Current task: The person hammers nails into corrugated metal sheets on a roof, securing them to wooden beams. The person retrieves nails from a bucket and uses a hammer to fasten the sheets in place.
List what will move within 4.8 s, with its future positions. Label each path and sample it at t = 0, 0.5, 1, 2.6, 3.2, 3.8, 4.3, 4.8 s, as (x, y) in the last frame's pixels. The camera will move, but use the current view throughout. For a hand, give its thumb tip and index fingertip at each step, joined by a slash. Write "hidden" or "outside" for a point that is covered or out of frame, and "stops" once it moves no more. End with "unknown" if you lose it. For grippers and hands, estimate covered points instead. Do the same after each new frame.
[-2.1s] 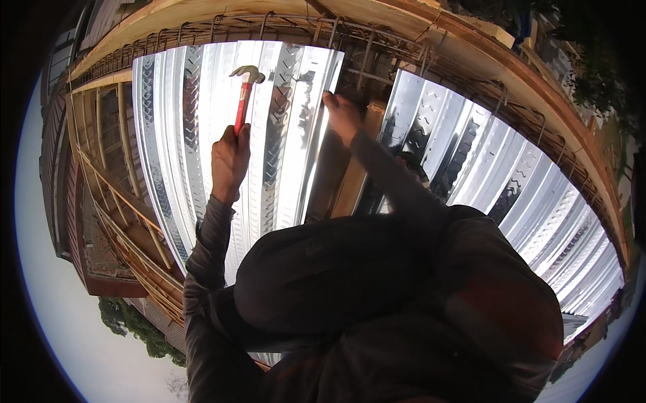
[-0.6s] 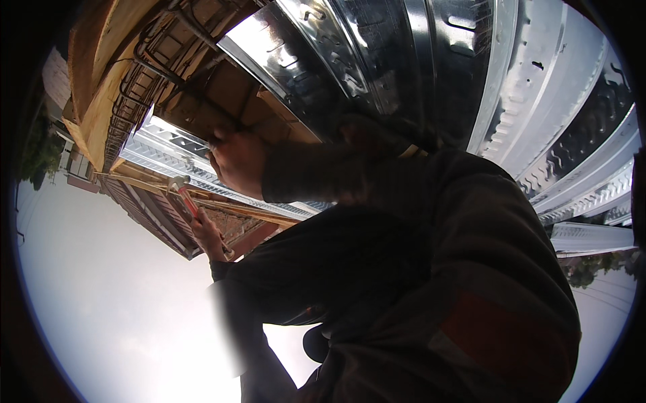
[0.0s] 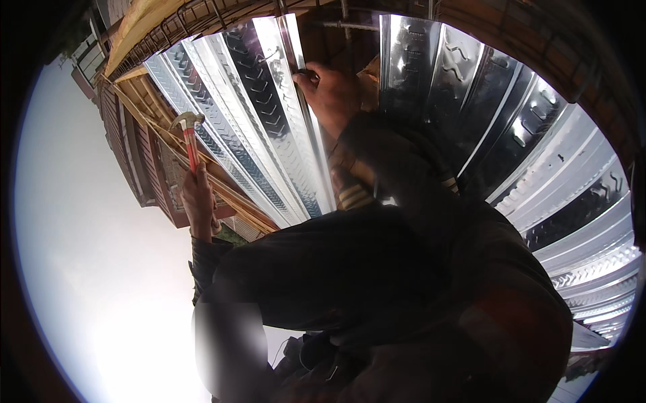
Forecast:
red-handled claw hammer: (192, 151) (176, 206) (157, 252) (239, 172) (267, 154) (298, 124) (300, 128) (305, 129)
small steel nail: (301, 71) (274, 51) (264, 54) (303, 80) (312, 67) (316, 58) (301, 72) (310, 61)
left hand: (200, 164)/(203, 175) (186, 223)/(194, 227) (154, 244)/(164, 243) (246, 186)/(266, 181) (278, 166)/(284, 166) (310, 136)/(303, 135) stops
right hand: (295, 78)/(306, 66) (278, 51)/(285, 45) (265, 53)/(272, 49) (296, 81)/(303, 74) (306, 67)/(307, 63) (307, 56)/(315, 56) (293, 70)/(302, 72) (305, 63)/(313, 58)

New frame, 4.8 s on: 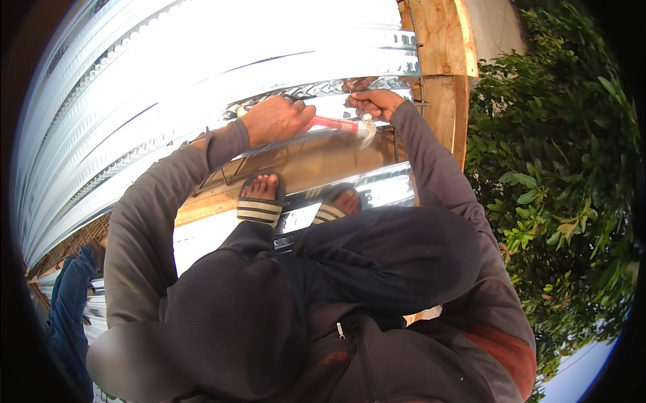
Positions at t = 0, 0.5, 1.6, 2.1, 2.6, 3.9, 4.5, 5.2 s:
red-handled claw hammer: (321, 121) (331, 128) (327, 118) (328, 123) (336, 136) (319, 108) (318, 106) (326, 124)
left hand: (307, 121)/(297, 113) (314, 124)/(306, 114) (316, 126)/(306, 114) (318, 129)/(308, 116) (319, 131)/(310, 118) (313, 116)/(302, 108) (307, 111)/(296, 103) (312, 121)/(301, 108)
right hand: (353, 97)/(348, 96) (352, 90)/(347, 90) (351, 91)/(349, 92) (352, 91)/(349, 93) (352, 91)/(348, 92) (349, 87)/(348, 94) (353, 92)/(349, 95) (373, 93)/(373, 100)

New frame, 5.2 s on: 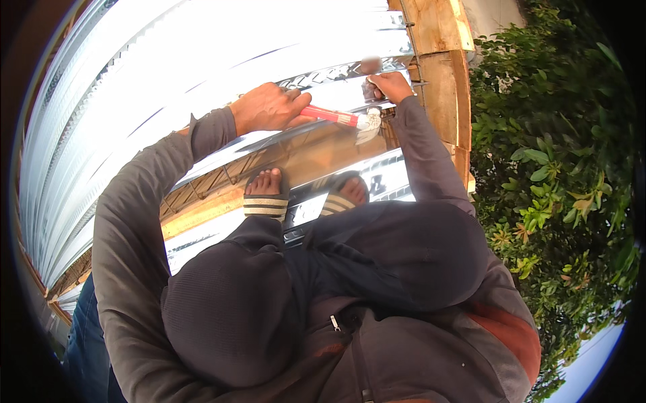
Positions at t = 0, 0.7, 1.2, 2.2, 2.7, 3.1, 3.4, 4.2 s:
red-handled claw hammer: (320, 114) (320, 112) (314, 102) (328, 102) (302, 170) (319, 130) (324, 122) (318, 122)
left hand: (305, 112)/(293, 100) (310, 111)/(297, 102) (303, 111)/(289, 104) (313, 107)/(302, 102) (297, 178)/(286, 172) (300, 142)/(298, 130) (305, 125)/(304, 116) (303, 136)/(313, 109)
right hand: (366, 77)/(368, 84) (370, 80)/(377, 88) (370, 81)/(377, 88) (370, 75)/(377, 82) (391, 109)/(386, 113) (377, 99)/(363, 101) (372, 105)/(366, 104) (345, 92)/(331, 89)

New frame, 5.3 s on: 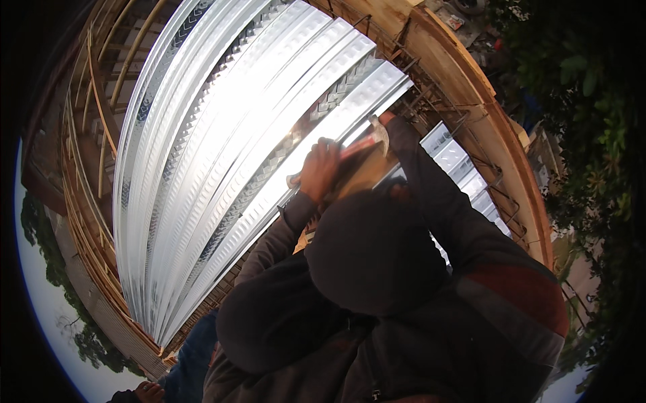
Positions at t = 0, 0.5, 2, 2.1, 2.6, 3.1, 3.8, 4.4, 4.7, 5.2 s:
red-handled claw hammer: (348, 151) (348, 151) (352, 155) (353, 156) (352, 157) (352, 158) (353, 159) (353, 163) (351, 161) (294, 140)
left hand: (331, 158)/(332, 146) (333, 158)/(332, 147) (335, 161)/(334, 153) (336, 160)/(334, 153) (336, 158)/(334, 154) (338, 158)/(335, 153) (336, 160)/(333, 156) (335, 164)/(335, 155) (334, 167)/(332, 157) (304, 145)/(296, 150)

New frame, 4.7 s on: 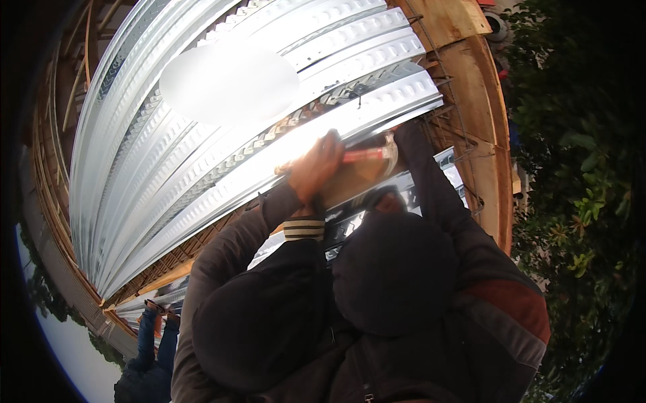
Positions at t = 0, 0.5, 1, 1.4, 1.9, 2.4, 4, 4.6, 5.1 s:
red-handled claw hammer: (352, 156) (310, 124) (354, 106) (321, 122) (311, 139) (331, 145) (371, 149) (335, 187) (316, 207)
small steel nail: (359, 102) hidden hidden hidden hidden hidden (387, 117) (364, 115) (364, 113)
left hand: (332, 158)/(334, 147) (321, 135)/(308, 136) (368, 111)/(347, 115) (339, 125)/(329, 129) (322, 141)/(318, 139) (345, 142)/(339, 143) (383, 162)/(362, 154) (330, 192)/(349, 168) (317, 219)/(317, 211)

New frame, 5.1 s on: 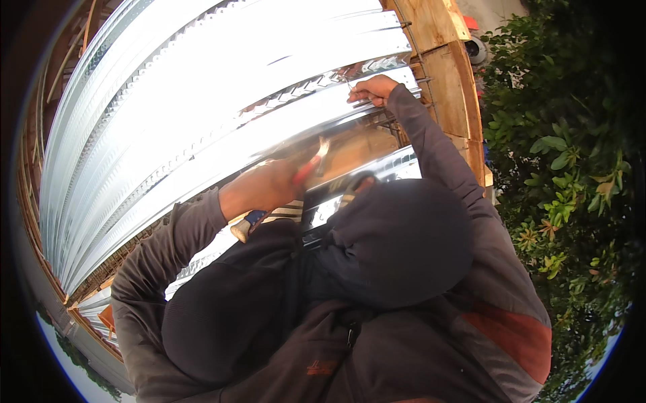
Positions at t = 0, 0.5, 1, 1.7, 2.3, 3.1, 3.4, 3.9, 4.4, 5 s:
red-handled claw hammer: (301, 175) (309, 134) (330, 111) (323, 102) (333, 113) (323, 95) (326, 93) (332, 121) (342, 110) (341, 99)
small steel nail: (350, 98) (347, 94) (348, 93) (346, 90) (347, 88) (350, 82) (350, 82) (350, 82) (350, 82) hidden
left hand: (301, 186)/(300, 181) (295, 151)/(293, 131) (310, 108)/(310, 103) (305, 101)/(304, 95) (314, 110)/(311, 100) (307, 97)/(306, 92) (309, 95)/(307, 91) (315, 110)/(313, 102) (323, 105)/(316, 98) (339, 111)/(324, 105)
right hand: (353, 86)/(352, 93) (352, 85)/(351, 91) (351, 89)/(351, 93) (352, 84)/(350, 90) (351, 83)/(350, 87) (372, 96)/(386, 94) (373, 93)/(385, 91) (369, 95)/(385, 94) (372, 93)/(384, 88) (376, 94)/(385, 89)

